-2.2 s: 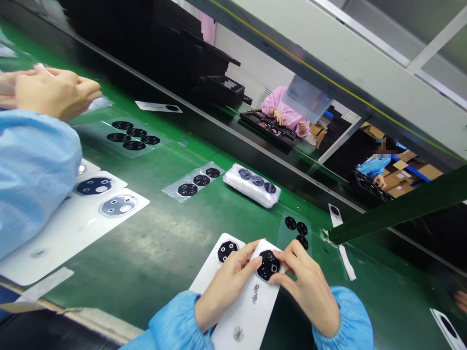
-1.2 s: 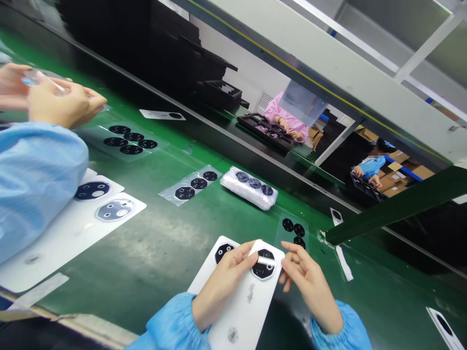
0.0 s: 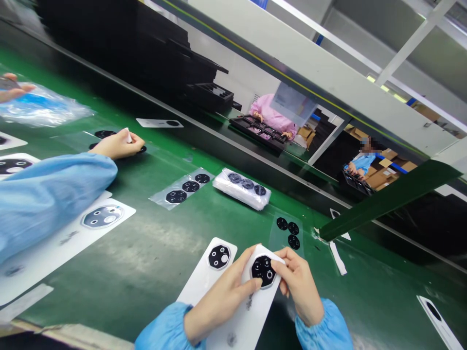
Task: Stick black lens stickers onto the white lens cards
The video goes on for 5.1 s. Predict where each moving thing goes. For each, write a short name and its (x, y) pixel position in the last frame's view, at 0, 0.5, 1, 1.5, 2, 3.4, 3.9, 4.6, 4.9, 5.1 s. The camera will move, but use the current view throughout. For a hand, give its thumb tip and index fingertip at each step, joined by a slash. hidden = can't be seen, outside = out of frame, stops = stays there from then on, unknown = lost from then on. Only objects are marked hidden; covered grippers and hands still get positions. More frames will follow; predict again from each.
white lens card: (244, 299) (251, 303) (258, 312) (256, 282) (292, 193) (306, 206) stops
black lens sticker: (263, 271) (265, 267) (261, 281) (248, 247) (291, 183) (293, 192) stops
white lens card: (199, 284) (199, 284) (199, 284) (199, 284) (200, 295) (252, 297) stops
left hand: (262, 279)/(259, 247) (263, 273)/(269, 261) (268, 259)/(253, 268) (250, 236)/(239, 247) (206, 265)/(223, 237) (255, 273)/(257, 241) stops
right hand: (270, 257)/(272, 266) (269, 252)/(273, 259) (264, 255)/(268, 263) (272, 294)/(269, 291) (299, 197)/(297, 198) (294, 250)/(295, 237) (296, 250)/(293, 236) (296, 252)/(292, 236) (295, 250)/(295, 239) (295, 249)/(296, 238)

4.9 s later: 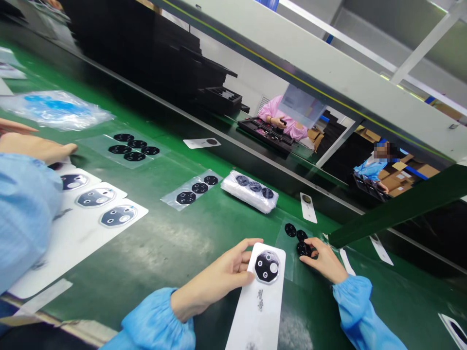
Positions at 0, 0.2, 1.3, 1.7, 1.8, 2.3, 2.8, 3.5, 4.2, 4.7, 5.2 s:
white lens card: (258, 302) (258, 303) (264, 305) (264, 305) (264, 305) (264, 306) (260, 307) (255, 311) (255, 310) (254, 309) (253, 304)
black lens sticker: (304, 250) (305, 249) (274, 270) (271, 271) (270, 271) (270, 271) (270, 272) (267, 271) (265, 271) (265, 271) (267, 268)
left hand: (260, 280)/(267, 244) (261, 280)/(267, 244) (267, 281)/(270, 249) (266, 282)/(271, 250) (266, 281)/(271, 249) (266, 281)/(271, 249) (262, 271)/(268, 247) (261, 265)/(261, 243) (261, 267)/(261, 241) (259, 265)/(259, 241) (261, 258)/(258, 241)
right hand: (302, 256)/(302, 244) (303, 255)/(303, 243) (282, 285)/(279, 264) (278, 288)/(275, 264) (277, 288)/(274, 263) (277, 289)/(274, 266) (274, 290)/(274, 271) (272, 288)/(269, 267) (278, 278)/(272, 262) (276, 279)/(270, 263) (282, 263)/(276, 271)

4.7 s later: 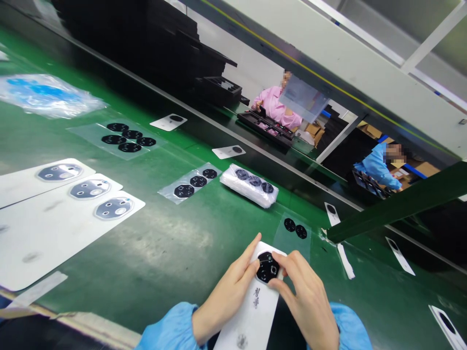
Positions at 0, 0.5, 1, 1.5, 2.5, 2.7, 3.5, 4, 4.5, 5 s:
white lens card: (253, 302) (252, 297) (250, 299) (250, 302) (258, 309) (259, 308) (254, 303) (259, 298) (261, 296) (269, 296)
black lens sticker: (267, 267) (266, 264) (266, 266) (268, 270) (267, 277) (268, 277) (263, 266) (271, 262) (270, 260) (274, 263)
left hand: (258, 259)/(259, 235) (260, 252)/(258, 236) (274, 277)/(263, 237) (273, 284)/(265, 237) (270, 254)/(268, 260) (272, 255)/(268, 261) (273, 244)/(262, 258) (277, 273)/(270, 260) (270, 272)/(269, 259) (268, 259)/(269, 266)
right hand: (275, 274)/(270, 258) (282, 257)/(276, 265) (282, 262)/(278, 271) (274, 263)/(282, 276) (275, 254)/(277, 272) (278, 253)/(277, 272) (275, 260)/(273, 269) (281, 261)/(281, 270) (279, 265)/(275, 263) (284, 258)/(280, 266)

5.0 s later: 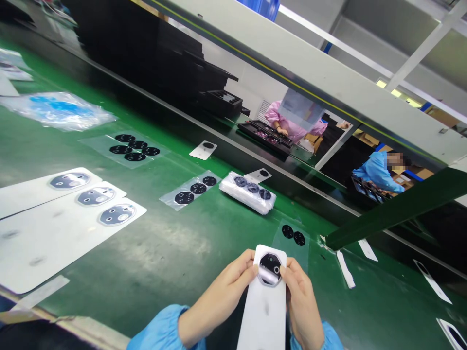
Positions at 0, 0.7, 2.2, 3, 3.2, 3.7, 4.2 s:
white lens card: (264, 302) (263, 303) (249, 303) (271, 296) (266, 296) (262, 291) (261, 291)
black lens sticker: (270, 268) (267, 271) (259, 274) (270, 261) (268, 261) (265, 255) (266, 253)
left hand: (263, 264)/(264, 271) (269, 258)/(258, 269) (268, 250)/(259, 266) (266, 246)/(262, 262) (270, 252)/(263, 259) (263, 250)/(259, 256) (260, 247)/(258, 255)
right hand: (279, 264)/(276, 272) (277, 265)/(277, 273) (273, 268)/(266, 266) (276, 259)/(266, 259) (277, 257)/(268, 257) (279, 294)/(277, 296) (277, 295)/(274, 295)

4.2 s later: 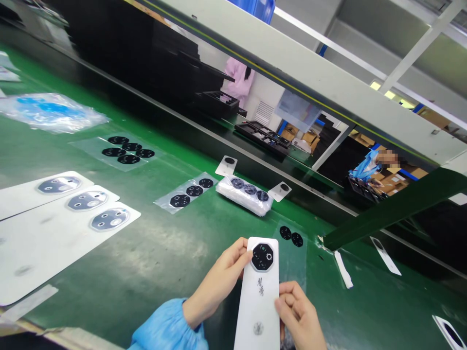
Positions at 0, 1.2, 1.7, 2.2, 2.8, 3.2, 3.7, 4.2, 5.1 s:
white lens card: (259, 294) hidden (359, 252) stops
black lens sticker: (263, 257) hidden (331, 243) hidden hidden hidden hidden hidden hidden
plastic-wrapped pack of lens stickers: (244, 195) (244, 195) (244, 195) (244, 195) (240, 196) (243, 197) (233, 210) (224, 226) (211, 251)
left hand: (257, 250)/(256, 258) (251, 254)/(253, 250) (244, 319)/(252, 301) outside/(180, 340) (234, 186)/(234, 179) (227, 180)/(226, 175) (212, 197)/(212, 193) (194, 207)/(183, 220) (184, 229)/(190, 211)
right hand: (275, 299)/(272, 299) (312, 204)/(315, 201) (285, 277)/(281, 267) unknown

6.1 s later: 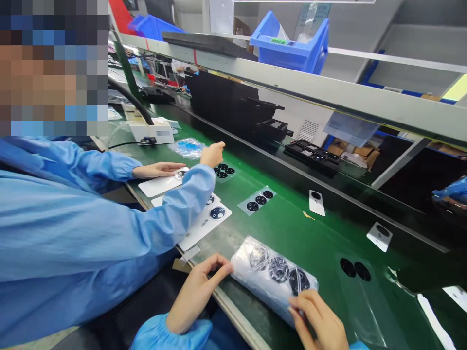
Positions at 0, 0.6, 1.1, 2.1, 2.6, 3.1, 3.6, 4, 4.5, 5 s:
plastic-wrapped pack of lens stickers: (272, 280) (261, 294) (256, 292) (263, 295) (259, 298) (259, 292) (261, 292) (264, 290) (267, 288) (260, 289)
left hand: (233, 262)/(230, 274) (233, 265)/(233, 271) (233, 270)/(238, 264) (240, 259)/(241, 263) (238, 258)/(236, 270) (240, 258)/(241, 263) (237, 256)/(237, 268) (236, 260)/(238, 270) (237, 265)/(244, 269) (241, 256)/(242, 254)
right hand: (293, 310)/(285, 307) (242, 255)/(234, 257) (241, 252)/(234, 258) (241, 251)/(243, 259) (241, 254)/(240, 260) (240, 249)/(245, 255) (241, 250)/(245, 252) (242, 249)/(244, 251) (234, 242)/(235, 244) (242, 227)/(246, 231)

